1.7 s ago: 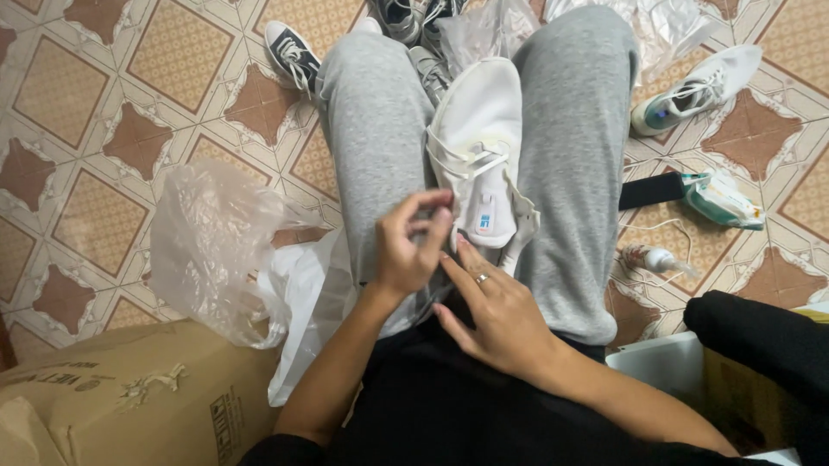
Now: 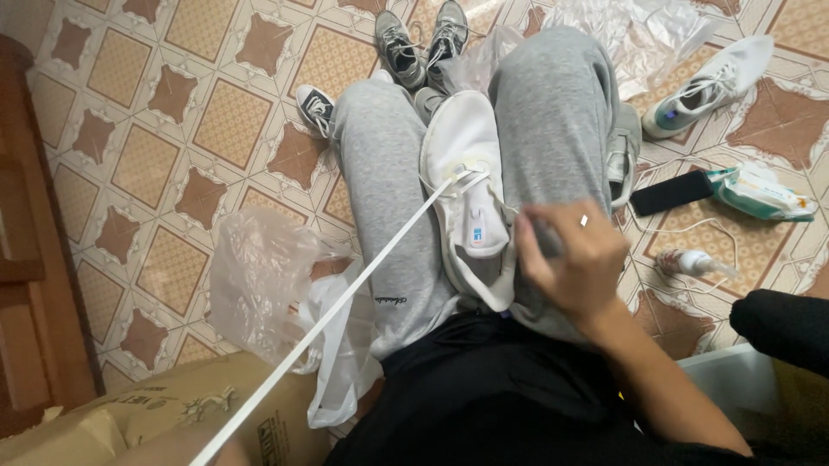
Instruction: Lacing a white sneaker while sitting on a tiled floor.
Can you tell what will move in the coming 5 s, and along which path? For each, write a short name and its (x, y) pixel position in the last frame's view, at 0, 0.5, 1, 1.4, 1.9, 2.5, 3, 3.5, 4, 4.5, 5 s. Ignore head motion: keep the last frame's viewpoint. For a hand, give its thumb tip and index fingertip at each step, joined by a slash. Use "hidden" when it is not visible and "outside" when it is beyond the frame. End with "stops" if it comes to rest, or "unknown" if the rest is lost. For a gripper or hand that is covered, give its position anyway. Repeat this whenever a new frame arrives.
white shoelace: hidden hidden (417, 223) (454, 194) (459, 213) (459, 210) (460, 205) (469, 204) (467, 207) (474, 199) (474, 191)
right hand: (517, 225)/(521, 218) (498, 199)/(500, 194) (502, 194)/(506, 194) (504, 197)/(505, 197) (509, 200)/(509, 201) (513, 199)/(511, 198) (514, 197)/(515, 198) (520, 198)/(523, 204) (507, 209)/(517, 196) (513, 212)/(506, 191) (512, 181)/(508, 178)

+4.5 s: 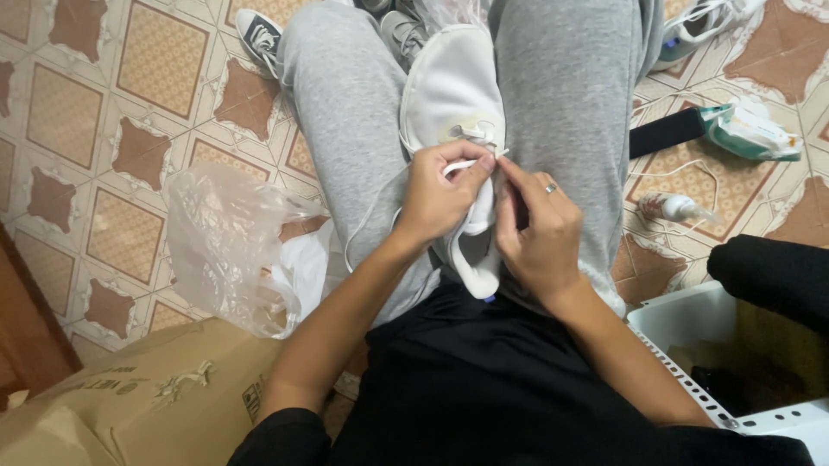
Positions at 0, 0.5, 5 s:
white canvas sneaker: (457, 153) (457, 149) (477, 157)
left hand: (494, 155)/(500, 156) (494, 146)/(500, 146) (246, 194)/(241, 193)
right hand: (507, 182)/(500, 158) (507, 144)/(500, 138) unknown

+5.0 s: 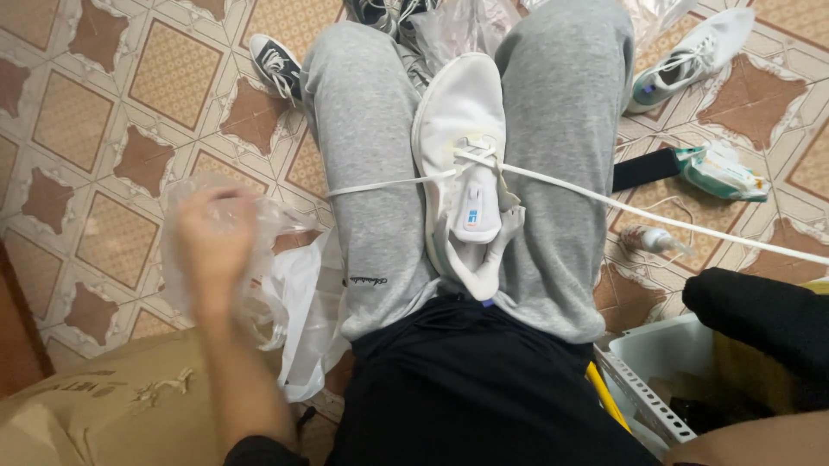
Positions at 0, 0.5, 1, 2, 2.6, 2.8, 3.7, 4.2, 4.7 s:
white shoelace: hidden (502, 172) (488, 170) (482, 167) (456, 171) (451, 172) (446, 175) (441, 178) (443, 172)
left hand: (247, 196)/(242, 195) (468, 239)/(442, 212) (452, 211)/(439, 185) (474, 276)/(493, 258) (446, 194)/(435, 188) (434, 199)/(436, 192) (427, 203)/(430, 184) (425, 195)/(436, 186) (439, 184)/(447, 184)

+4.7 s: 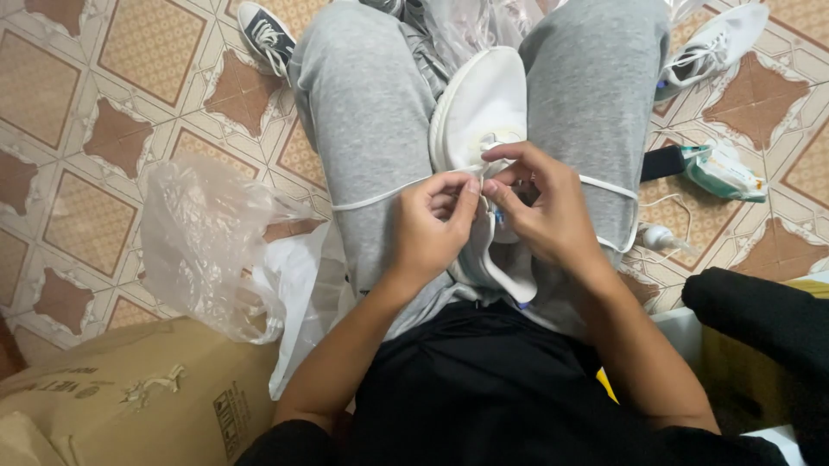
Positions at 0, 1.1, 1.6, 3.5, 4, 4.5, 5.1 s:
white shoelace: (477, 171) (464, 179) (473, 187) (390, 199) (408, 208) (405, 190) (466, 185)
left hand: (472, 184)/(479, 184) (264, 192)/(272, 191) (57, 262)/(65, 260) outside unknown
right hand: (483, 184)/(482, 156) (554, 201)/(553, 179) (597, 189)/(594, 169) (464, 193)/(467, 181) (480, 188)/(486, 181) (505, 244)/(508, 219) (518, 228)/(511, 230)

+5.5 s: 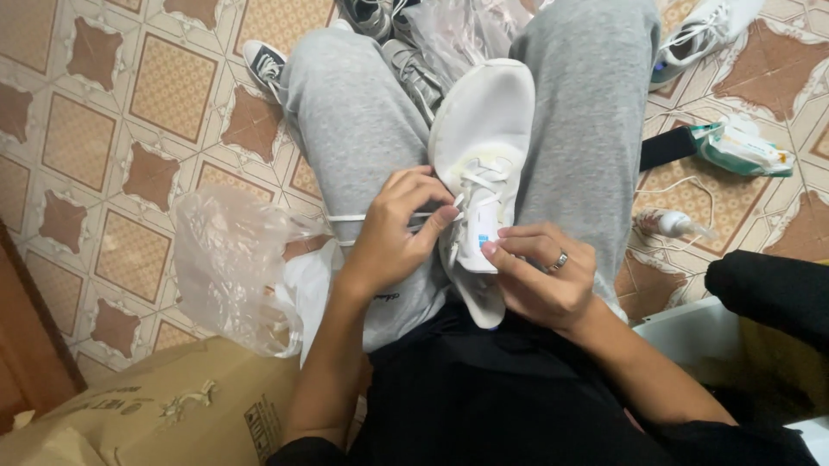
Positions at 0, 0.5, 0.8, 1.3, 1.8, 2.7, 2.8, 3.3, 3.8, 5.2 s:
white canvas sneaker: (481, 186) (453, 188) (452, 186) (451, 180) (447, 179) stops
white shoelace: (462, 197) (438, 194) (437, 191) (432, 186) (436, 183) (440, 189) (440, 187) (436, 186) (438, 182) (431, 188)
left hand: (455, 205)/(450, 208) (418, 204)/(420, 220) (419, 200)/(421, 216) (404, 206)/(396, 203) (440, 203)/(427, 188) (428, 191)/(427, 175) (430, 197)/(427, 187) (427, 208)/(421, 211) (424, 210)/(421, 219) (415, 195)/(404, 193)
right hand: (498, 251)/(485, 253) (462, 247)/(463, 255) (472, 260)/(472, 236) (470, 189)/(467, 180) (468, 180)/(472, 182) (481, 190)/(485, 194) (477, 191)/(484, 192) (450, 213)/(454, 198) (436, 220)/(444, 207) (460, 220)/(459, 189)

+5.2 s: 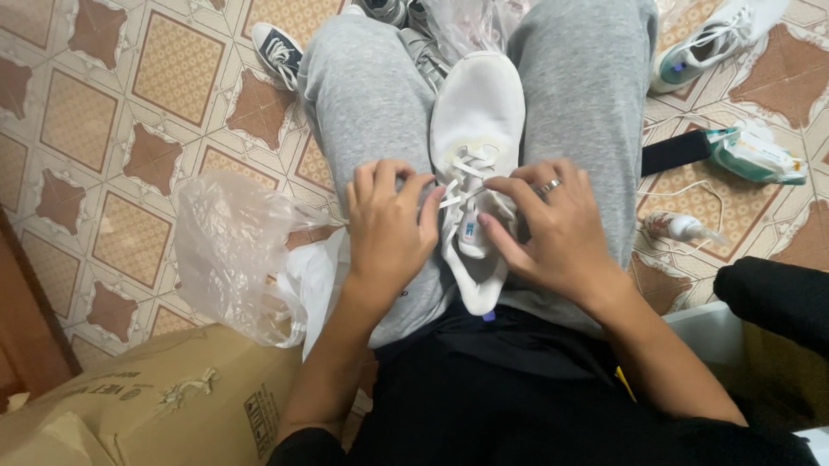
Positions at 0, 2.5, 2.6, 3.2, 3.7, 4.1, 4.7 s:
white shoelace: (459, 184) (459, 194) (465, 166) (471, 165) (474, 166) stops
left hand: (442, 191)/(430, 187) (436, 243)/(426, 257) (479, 199)/(472, 197) (485, 186)/(478, 192) (493, 186)/(484, 196) (498, 192)/(489, 203) (498, 189)/(495, 196)
right hand: (487, 218)/(488, 185) (499, 184)/(498, 184) (502, 179)/(500, 179) (504, 177)/(501, 180) (505, 179)/(503, 179) stops

